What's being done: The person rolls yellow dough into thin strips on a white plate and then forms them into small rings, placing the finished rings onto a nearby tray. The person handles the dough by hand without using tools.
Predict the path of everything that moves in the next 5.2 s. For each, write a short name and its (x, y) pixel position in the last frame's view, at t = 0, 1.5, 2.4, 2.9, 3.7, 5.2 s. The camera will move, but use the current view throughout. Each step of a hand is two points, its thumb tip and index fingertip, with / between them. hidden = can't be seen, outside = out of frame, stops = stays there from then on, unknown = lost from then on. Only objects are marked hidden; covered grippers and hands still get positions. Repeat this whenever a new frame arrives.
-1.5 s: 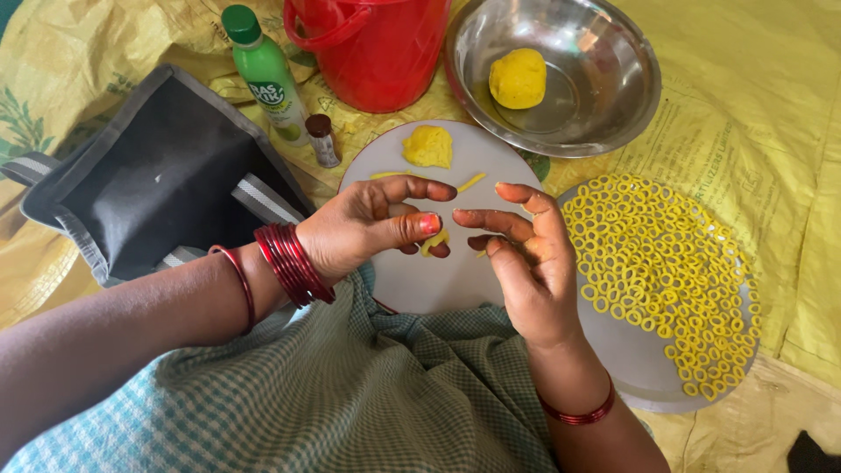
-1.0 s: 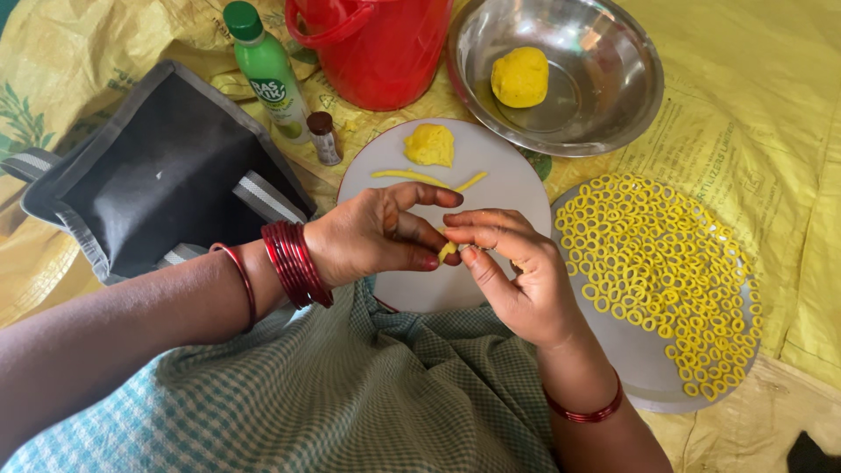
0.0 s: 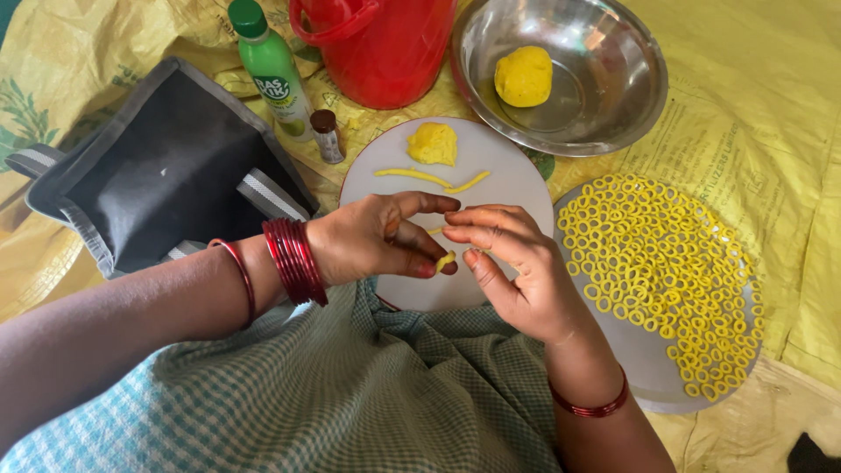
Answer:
yellow dough ring piece: (445, 261) (438, 255) (435, 236) (440, 223) (436, 248) (437, 256)
left hand: (428, 270)/(457, 208) (426, 254)/(451, 195) (423, 216)/(447, 203) (417, 214)/(436, 205) (423, 246)/(440, 203) (431, 252)/(446, 204)
right hand: (464, 254)/(451, 233) (518, 238)/(493, 218) (445, 247)/(445, 213) (455, 236)/(457, 205) (444, 251)/(434, 230) (448, 255)/(444, 235)

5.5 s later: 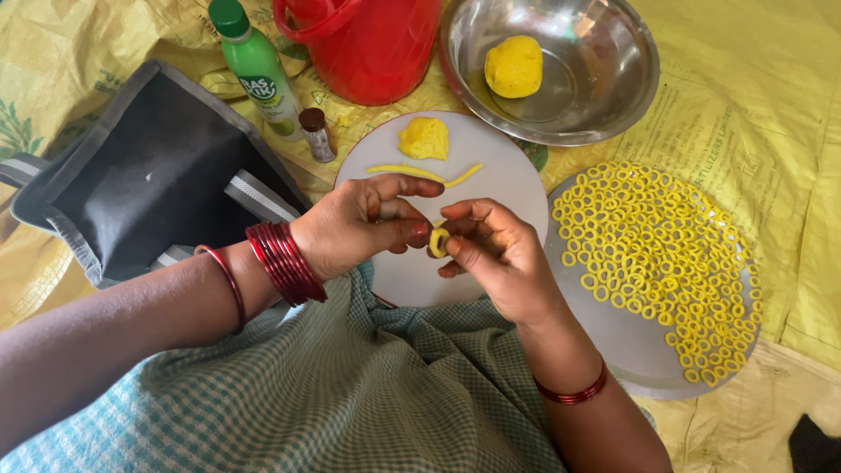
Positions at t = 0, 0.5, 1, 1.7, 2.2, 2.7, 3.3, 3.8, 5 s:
yellow dough ring piece: (439, 242) (445, 230) (439, 237) (514, 179) (565, 222) (568, 250) (562, 247) (562, 239) (560, 240)
left hand: (421, 232)/(438, 194) (425, 224)/(433, 226) (429, 233)/(436, 232) (391, 229)/(400, 236) (398, 237)/(402, 241) (392, 243)/(403, 246) stops
right hand: (453, 241)/(446, 214) (459, 233)/(462, 205) (459, 234)/(452, 211) (529, 186)/(537, 165) (556, 237)/(561, 211) (576, 235)/(580, 212) (577, 236)/(582, 229) (565, 237)/(574, 236) (573, 244)/(575, 242)

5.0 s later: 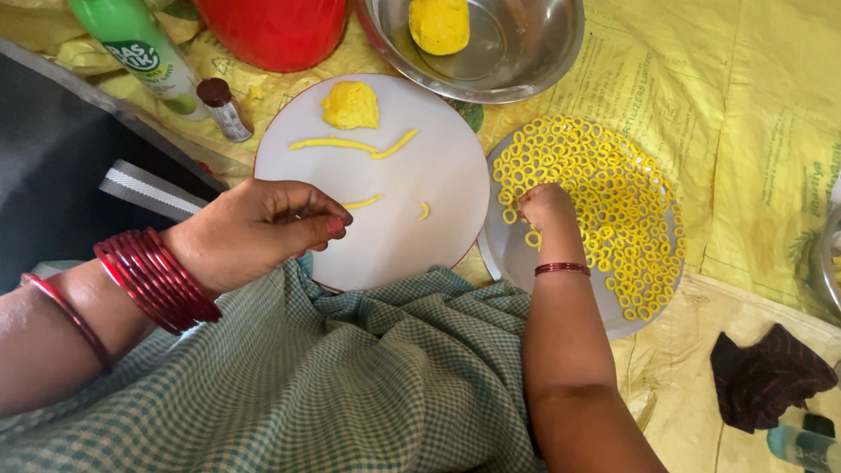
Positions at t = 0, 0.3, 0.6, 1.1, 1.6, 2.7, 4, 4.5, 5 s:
tiny yellow dough scrap: (426, 212) (426, 212) (426, 212) (426, 212) hidden (432, 182) stops
short thin yellow dough strip: (361, 204) (361, 204) (361, 204) (361, 204) (361, 204) (361, 204) hidden hidden (406, 226)
left hand: (331, 227)/(343, 226) (331, 226)/(344, 225) (333, 226)/(344, 226) (336, 226)/(348, 225) (345, 215)/(353, 208) (339, 214)/(348, 212) (331, 217)/(341, 212) (333, 217)/(344, 214) (335, 223)/(345, 220)
right hand: (516, 203)/(517, 201) (509, 195)/(515, 192) (507, 192)/(514, 190) (501, 198)/(509, 198) (421, 190)/(417, 181) (438, 181)/(439, 179) (335, 260)/(341, 221) (340, 252)/(341, 213) (419, 194)/(436, 155)

